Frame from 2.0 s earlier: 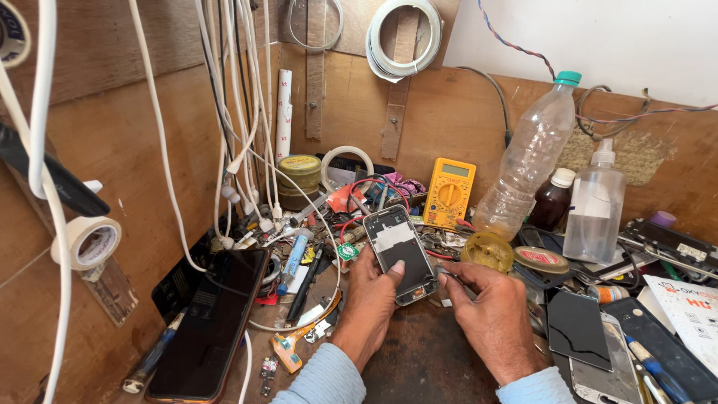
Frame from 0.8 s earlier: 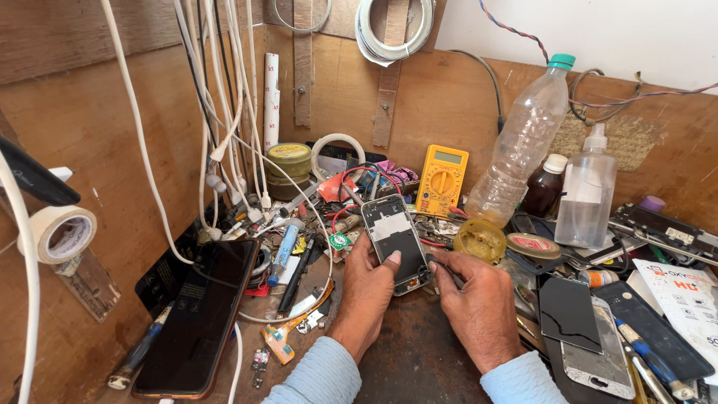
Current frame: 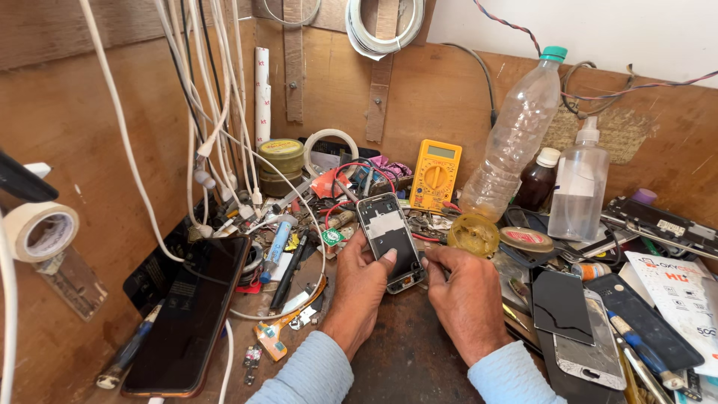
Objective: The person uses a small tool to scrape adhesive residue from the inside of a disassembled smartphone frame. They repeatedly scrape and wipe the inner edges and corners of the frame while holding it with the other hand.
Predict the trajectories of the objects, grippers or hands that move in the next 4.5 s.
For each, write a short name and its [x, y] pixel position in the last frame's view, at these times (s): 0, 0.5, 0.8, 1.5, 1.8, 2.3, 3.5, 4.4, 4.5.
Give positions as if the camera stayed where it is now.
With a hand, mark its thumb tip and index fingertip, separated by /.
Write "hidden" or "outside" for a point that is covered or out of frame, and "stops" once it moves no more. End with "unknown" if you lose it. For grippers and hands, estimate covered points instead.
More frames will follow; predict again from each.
disassembled smartphone frame: [389, 242] [391, 243] [391, 244] [391, 242] [388, 240] [381, 235] [397, 236] [421, 236] [426, 234]
small metal scraper knife: [442, 268] [440, 281] [448, 287] [439, 264] [435, 262] [448, 264] [451, 286] [463, 281] [469, 282]
small white cotton wad: hidden [425, 259] [426, 259] [444, 248] [434, 249] [428, 253] [436, 249] [452, 243] [458, 241]
left hand: [395, 253]/[389, 229] [390, 249]/[388, 228] [388, 248]/[387, 227] [388, 248]/[387, 228] [386, 245]/[383, 223] [379, 238]/[377, 220] [384, 235]/[397, 224] [397, 238]/[418, 230] [396, 248]/[412, 224]
right hand: [428, 262]/[429, 253] [426, 262]/[425, 264] [430, 262]/[428, 260] [445, 248]/[446, 245] [435, 256]/[436, 252] [429, 258]/[434, 251] [432, 254]/[432, 259] [442, 251]/[441, 257] [447, 246]/[447, 253]

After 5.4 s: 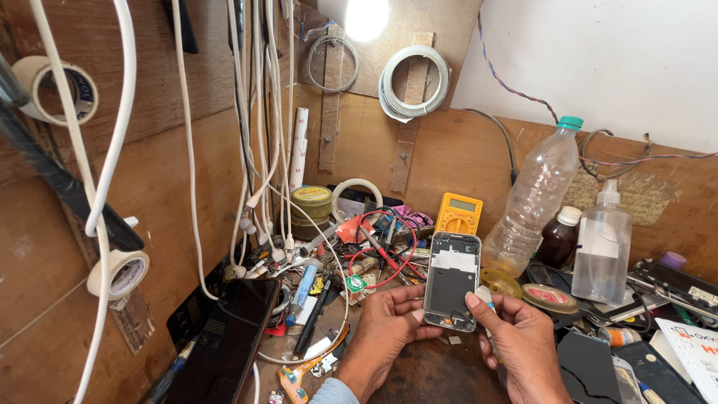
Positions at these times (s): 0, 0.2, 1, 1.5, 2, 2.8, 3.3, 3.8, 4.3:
disassembled smartphone frame: [452, 282] [452, 282] [439, 293] [436, 297] [435, 298] [432, 299] [428, 303] [425, 308] [420, 314]
small metal scraper knife: [490, 322] [491, 316] [482, 318] [479, 323] [478, 325] [474, 326] [473, 328] [476, 347] [475, 350]
small white cotton wad: [484, 295] [484, 295] [471, 301] [467, 303] [466, 304] [463, 305] [460, 306] [458, 305] [454, 309]
left hand: [424, 311]/[430, 291] [427, 310]/[433, 292] [420, 302]/[424, 289] [413, 295]/[411, 285] [412, 297]/[412, 287] [412, 297]/[412, 287] [416, 301]/[418, 286] [420, 301]/[420, 286] [422, 310]/[413, 283]
right hand: [471, 299]/[472, 307] [472, 300]/[472, 303] [461, 308]/[461, 314] [455, 306]/[455, 319] [455, 306]/[453, 319] [451, 307]/[450, 322] [449, 309]/[448, 322] stops

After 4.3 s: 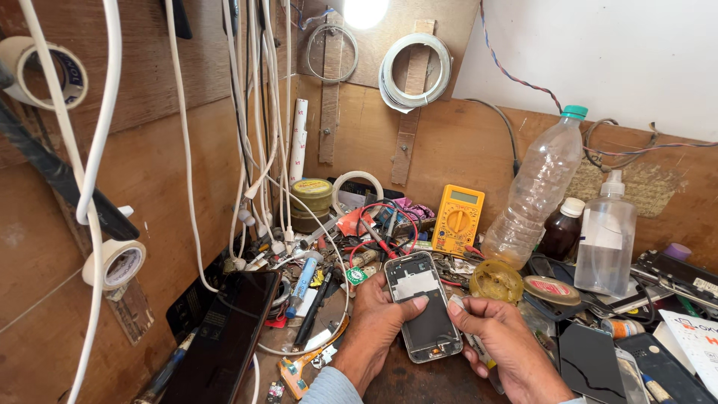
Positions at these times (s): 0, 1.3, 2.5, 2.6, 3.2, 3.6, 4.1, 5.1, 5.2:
small metal scraper knife: [477, 342] [472, 343] [468, 340] [471, 341] [475, 342] [481, 342] [468, 307] stops
left hand: [423, 302]/[414, 276] [424, 304]/[419, 274] [418, 299]/[409, 268] [420, 299]/[414, 268] [422, 296]/[417, 269] [412, 295]/[406, 261] [413, 297]/[404, 267] [415, 298]/[407, 265] [416, 297]/[409, 264]
right hand: [448, 302]/[447, 319] [446, 306]/[444, 322] [444, 302]/[438, 315] [445, 300]/[438, 315] [447, 301]/[440, 316] [459, 301]/[453, 321] [458, 295]/[461, 284] [449, 299]/[455, 287] [449, 300]/[455, 287]

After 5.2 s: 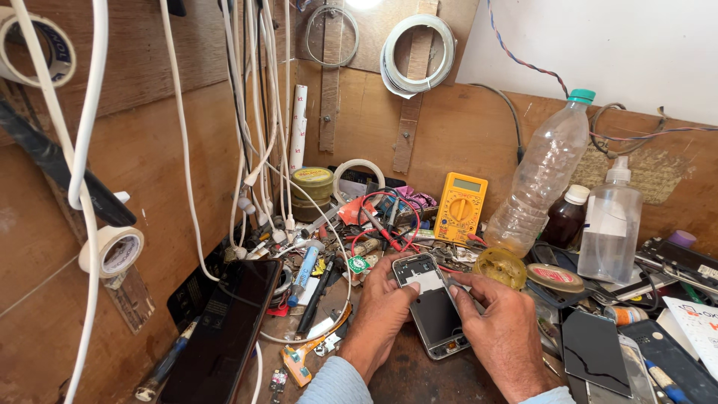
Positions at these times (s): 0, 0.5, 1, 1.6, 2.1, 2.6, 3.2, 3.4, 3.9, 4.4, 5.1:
small metal scraper knife: [471, 299] [451, 289] [445, 288] [475, 311] [474, 310] [474, 314] [471, 315] [458, 307] [460, 314] [477, 323] [455, 295]
left hand: [418, 286]/[411, 253] [417, 287]/[407, 254] [417, 289]/[405, 257] [418, 289]/[415, 260] [412, 287]/[410, 257] [411, 288]/[409, 258] [406, 286]/[398, 257] [406, 286]/[398, 257] [407, 285]/[403, 258] [408, 284]/[401, 257] [402, 281]/[402, 253]
right hand: [451, 288]/[457, 276] [453, 293]/[452, 281] [450, 292]/[445, 283] [456, 289]/[453, 289] [454, 289]/[450, 285] [453, 292]/[451, 291] [450, 292]/[447, 290] [447, 291]/[452, 286] [449, 299]/[449, 296] [454, 300]/[451, 299] [444, 295]/[445, 293]

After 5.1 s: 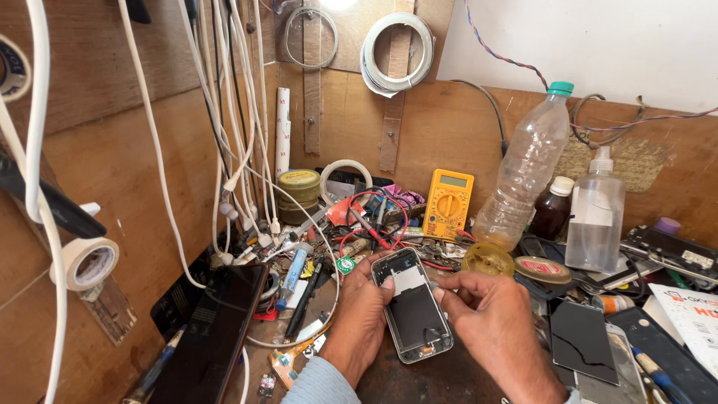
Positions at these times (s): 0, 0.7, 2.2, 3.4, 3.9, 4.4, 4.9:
disassembled smartphone frame: [412, 305] [406, 303] [391, 292] [398, 294] [380, 289] [396, 304] [400, 308]
small metal scraper knife: [447, 291] [446, 294] [404, 283] [449, 288] [519, 299] [545, 297] [510, 298]
small white cotton wad: hidden hidden hidden [433, 282] [507, 252] [546, 249] [502, 255]
left hand: [394, 279]/[394, 251] [390, 280]/[389, 248] [375, 268]/[375, 242] [377, 258]/[377, 246] [361, 255]/[365, 239] [387, 263]/[394, 248] [389, 271]/[394, 247]
right hand: [435, 292]/[437, 289] [430, 292]/[432, 284] [414, 320]/[406, 283] [433, 285]/[435, 283] [510, 256]/[507, 262] [550, 249]/[540, 262] [506, 258]/[500, 271]

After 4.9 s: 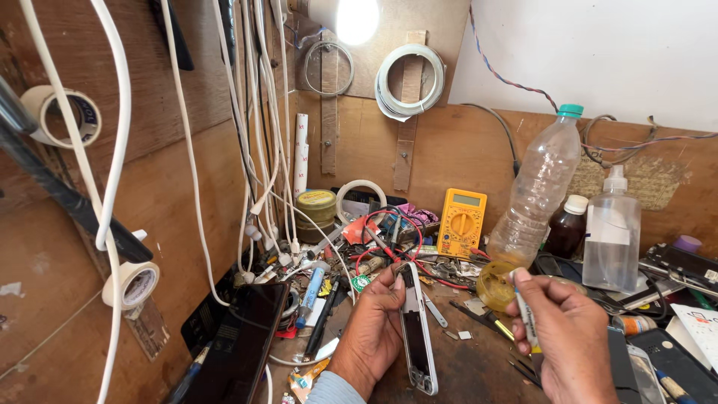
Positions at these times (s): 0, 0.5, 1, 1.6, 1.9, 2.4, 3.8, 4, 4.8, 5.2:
disassembled smartphone frame: [415, 327] [415, 327] [419, 325] [424, 314] [427, 309] [422, 300] stops
small metal scraper knife: [527, 318] [494, 324] [480, 341] [482, 343] [479, 339] [462, 302] [470, 321] [466, 320] stops
small white cotton wad: [517, 274] [478, 286] [457, 292] [462, 297] [465, 298] [462, 293] hidden hidden hidden hidden
left hand: [404, 289]/[409, 265] [405, 283]/[408, 263] [407, 282]/[409, 262] [401, 272]/[399, 265] [404, 273]/[400, 266] [422, 295]/[416, 274] [418, 296]/[411, 278] stops
right hand: [522, 276]/[516, 289] [480, 283]/[476, 297] [454, 297]/[452, 306] [456, 299]/[455, 313] [457, 301]/[456, 310] [459, 300]/[461, 296] [456, 316]/[459, 305] [455, 317]/[456, 304] [453, 312]/[457, 303] [453, 316]/[457, 311]

